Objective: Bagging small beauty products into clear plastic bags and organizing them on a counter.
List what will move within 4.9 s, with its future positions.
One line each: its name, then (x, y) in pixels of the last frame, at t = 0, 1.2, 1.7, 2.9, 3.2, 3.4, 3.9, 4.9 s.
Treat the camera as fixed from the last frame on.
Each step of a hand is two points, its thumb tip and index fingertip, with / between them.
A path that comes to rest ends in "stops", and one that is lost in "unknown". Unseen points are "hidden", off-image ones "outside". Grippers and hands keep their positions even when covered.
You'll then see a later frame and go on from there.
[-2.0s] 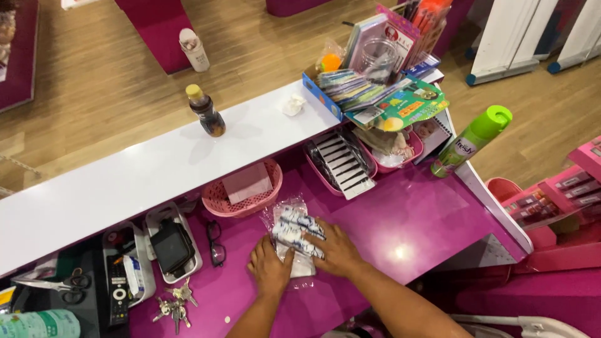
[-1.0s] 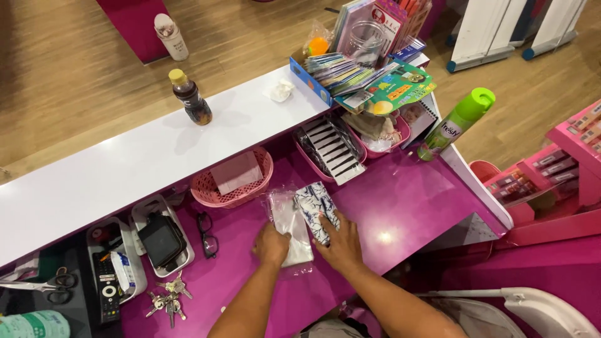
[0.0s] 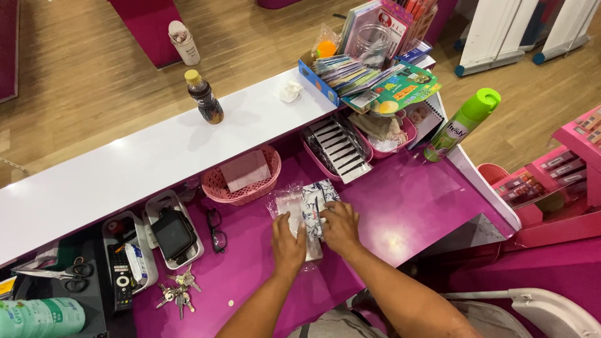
white tissue sheet: hidden hidden (299, 207) (242, 271) stops
left hand: (302, 226)/(290, 215) (306, 240)/(301, 232) (299, 247)/(281, 222) (304, 242)/(277, 226) (307, 232)/(274, 222) (302, 221)/(286, 228) (297, 216)/(292, 219) (320, 222)/(289, 218)
right hand: (326, 224)/(321, 220) (318, 195)/(324, 194) (277, 224)/(280, 221) (327, 220)/(329, 216) (341, 214)/(340, 201) (340, 217)/(339, 198) (335, 218)/(326, 200) (326, 217)/(324, 213)

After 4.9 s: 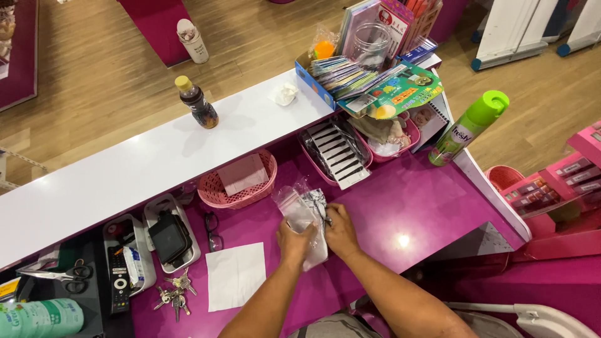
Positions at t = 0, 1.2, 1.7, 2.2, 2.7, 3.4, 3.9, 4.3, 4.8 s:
blue and white patterned tissue pack: (316, 208) hidden hidden hidden hidden (289, 207) (289, 207) (289, 207) hidden
stack of clear plastic bags: (300, 223) (308, 199) (311, 198) (308, 194) (305, 192) (305, 196) (307, 194) (307, 194) (302, 188)
single clear plastic bag: hidden (330, 271) (331, 266) (327, 237) (333, 265) (333, 265) (335, 267) (322, 249) (302, 205)
left hand: (317, 226)/(287, 220) (305, 210)/(279, 201) (302, 213)/(288, 208) (300, 216)/(291, 209) (313, 223)/(307, 217) (329, 261)/(317, 250) (333, 256)/(331, 258) (321, 227)/(324, 227) (282, 189)/(283, 190)
right hand: (323, 221)/(322, 217) (327, 198)/(327, 192) (336, 222)/(338, 228) (341, 201)/(331, 197) (320, 202)/(320, 194) (334, 205)/(337, 199) (338, 208)/(342, 201) (355, 201)/(352, 196) (316, 206)/(317, 193)

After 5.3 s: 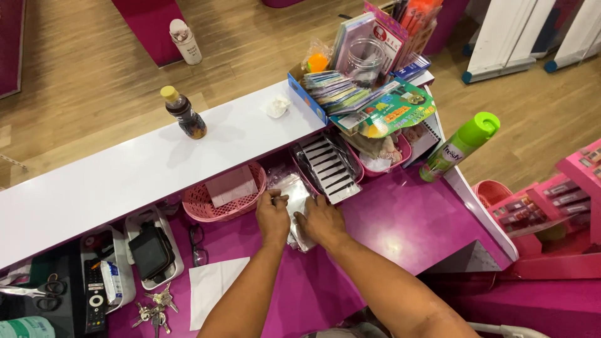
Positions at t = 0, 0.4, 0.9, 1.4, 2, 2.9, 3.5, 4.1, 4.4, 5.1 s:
stack of clear plastic bags: (295, 205) (293, 204) (293, 202) (287, 186) (287, 187) (292, 188) (286, 178) stops
left hand: (279, 198)/(282, 193) (289, 202)/(286, 191) (288, 210)/(285, 194) (290, 219)/(288, 200) (298, 218)/(293, 200) (312, 226)/(301, 195) (290, 211)/(293, 187) (285, 207)/(291, 186) (281, 211)/(293, 183) (254, 236)/(237, 222)
right hand: (297, 215)/(307, 204) (300, 216)/(310, 199) (285, 254)/(294, 222) (294, 231)/(293, 206) (298, 230)/(305, 206) (307, 231)/(325, 204) (292, 221)/(298, 198) (286, 220)/(294, 194) (287, 222)/(294, 195) (237, 220)/(242, 196)

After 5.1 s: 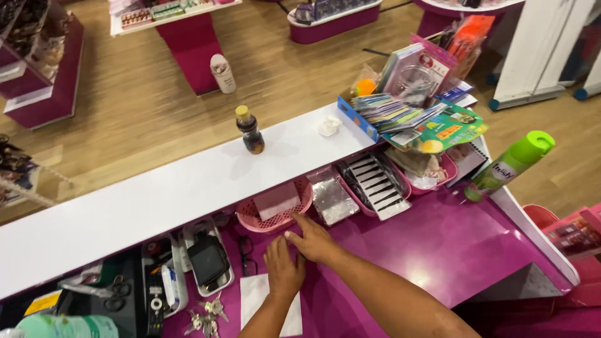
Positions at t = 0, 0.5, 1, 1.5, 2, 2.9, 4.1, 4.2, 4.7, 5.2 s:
pink perforated oval basket: (274, 205) (281, 230) (282, 257) (283, 247) (281, 243) (288, 224) (286, 211) stops
pale pink folded paper: (278, 200) (276, 226) (276, 242) (270, 243) (272, 258) hidden (298, 221) (298, 221) (299, 229) (298, 222)
left hand: (301, 251)/(285, 236) (306, 265)/(302, 263) (290, 247)/(287, 227) (296, 255)/(295, 253) (302, 265)/(298, 255) (296, 244)/(294, 240) (295, 226)/(293, 226) (297, 227)/(296, 227) (301, 232)/(299, 230) (296, 226)/(294, 224)
right hand: (287, 233)/(290, 210) (306, 237)/(306, 229) (309, 250)/(304, 242) (311, 245)/(306, 236) (309, 243)/(304, 233) (309, 216)/(305, 207) (313, 231)/(311, 215) (314, 229)/(311, 214) (315, 223)/(309, 212) (315, 222)/(313, 215)

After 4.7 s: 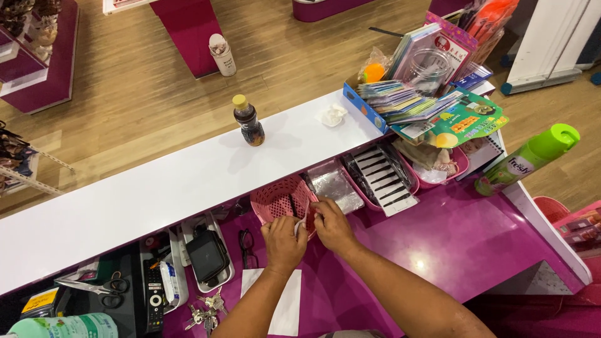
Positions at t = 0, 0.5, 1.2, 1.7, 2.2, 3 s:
pale pink folded paper: (300, 223) (299, 215) (283, 205) (285, 211) stops
left hand: (302, 226)/(299, 225) (297, 220)/(294, 218) (271, 202)/(273, 203) (284, 240)/(269, 228) (298, 301)/(288, 289) outside/(276, 315)
right hand: (317, 217)/(311, 205) (316, 216)/(315, 208) (313, 216)/(311, 208) (310, 233)/(307, 222) (301, 294)/(294, 277) (291, 327)/(281, 299)

